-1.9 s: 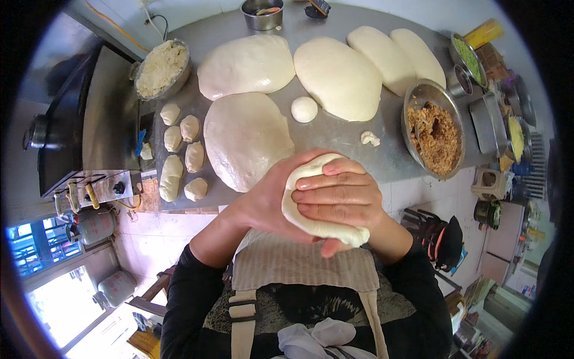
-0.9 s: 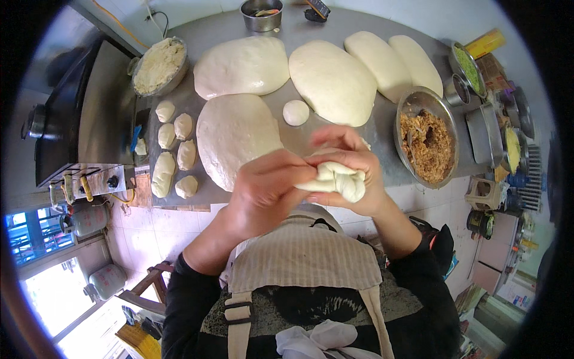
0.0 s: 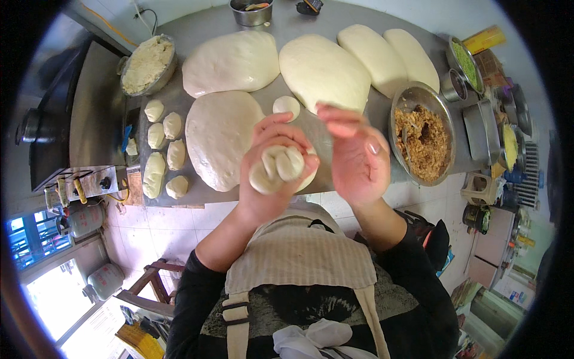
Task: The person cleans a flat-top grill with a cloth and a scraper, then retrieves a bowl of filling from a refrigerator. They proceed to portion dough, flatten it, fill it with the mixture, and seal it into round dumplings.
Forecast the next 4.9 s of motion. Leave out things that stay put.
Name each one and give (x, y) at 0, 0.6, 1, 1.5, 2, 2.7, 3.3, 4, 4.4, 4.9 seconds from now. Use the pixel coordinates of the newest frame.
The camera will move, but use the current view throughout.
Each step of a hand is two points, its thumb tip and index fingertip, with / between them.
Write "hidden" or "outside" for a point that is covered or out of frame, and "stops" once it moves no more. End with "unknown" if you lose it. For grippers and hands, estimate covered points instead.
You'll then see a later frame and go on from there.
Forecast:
filled dough bun: (283, 170) (330, 235) (352, 225) (366, 184) (360, 164) (277, 145) (298, 156) (303, 141) stops
small scrap of dough: hidden hidden hidden (358, 131) (351, 143) stops
left hand: (319, 166)/(308, 154) (354, 212)/(353, 199) (363, 208)/(363, 195) (373, 144)/(377, 126) (365, 166)/(365, 155) (269, 159)/(264, 143) (266, 139)/(273, 128) (192, 147)/(194, 143) (217, 43)/(216, 44) (243, 13)/(242, 17)
right hand: (353, 156)/(319, 131) (325, 212)/(318, 189) (366, 171)/(345, 160) (378, 171)/(367, 169) (367, 152)/(359, 146) (290, 130)/(284, 124) (282, 157)/(287, 134) (258, 48)/(254, 41) (252, 20)/(251, 19) (260, 13)/(263, 16)

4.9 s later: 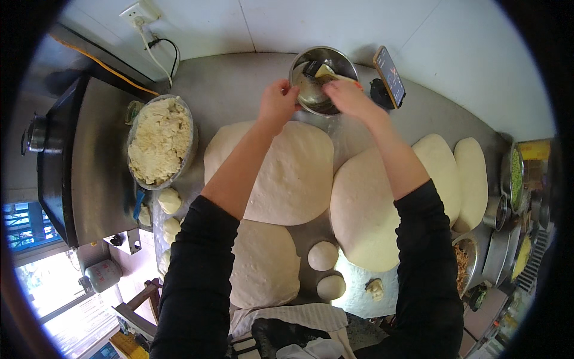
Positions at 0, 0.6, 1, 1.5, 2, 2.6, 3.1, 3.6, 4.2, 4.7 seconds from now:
filled dough bun: (331, 287) (331, 287) (331, 287) (331, 287) (333, 286) (336, 285) (333, 287) (336, 286) (340, 285) (308, 313)
small steel oil pot: (323, 80) (335, 83) (319, 83) (316, 99) stops
left hand: (298, 89)/(296, 93) (310, 92)/(302, 95) (297, 92)/(295, 92) (260, 230)/(268, 222) (268, 299)/(274, 295) (252, 304)/(257, 301) (264, 299)/(268, 295) (270, 306)/(275, 302) (342, 285)/(336, 276) (302, 290)/(323, 289)
right hand: (322, 93)/(325, 95) (321, 105)/(319, 103) (345, 120)/(331, 112) (326, 271)/(321, 261) (322, 288)/(324, 277) (309, 278)/(305, 264) (323, 294)/(322, 283) (315, 287)/(315, 274) (350, 291)/(345, 282) (311, 324)/(315, 311)

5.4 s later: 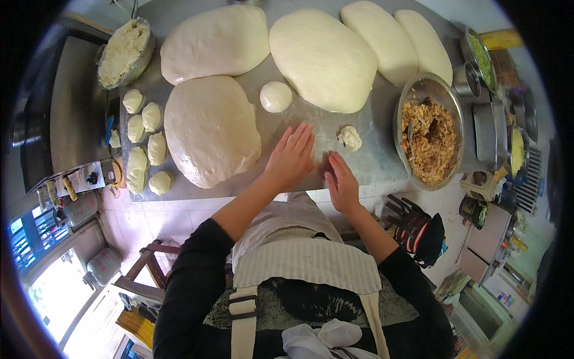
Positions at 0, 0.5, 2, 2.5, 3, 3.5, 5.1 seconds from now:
filled dough bun: (294, 149) (308, 140) (300, 143) (301, 143) (303, 144) (304, 152) (29, 144)
right hand: (326, 174)/(329, 155) (270, 167)/(265, 132) (310, 180)/(303, 143) (315, 184)/(308, 142) (308, 198)/(302, 161) (310, 132)/(303, 123) (19, 154)/(23, 141)

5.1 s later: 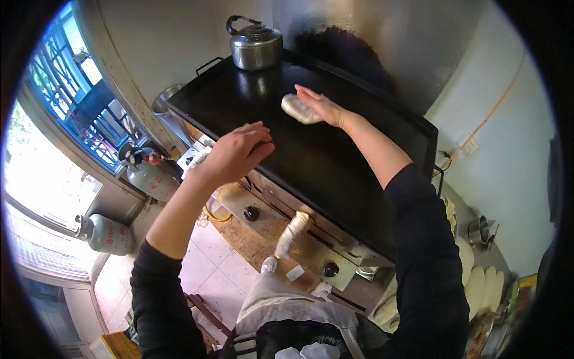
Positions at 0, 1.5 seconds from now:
filled dough bun: (300, 109) (375, 172)
left hand: (271, 150)/(270, 138) (371, 250)/(382, 229)
right hand: (298, 92)/(298, 89) (452, 217)/(444, 193)

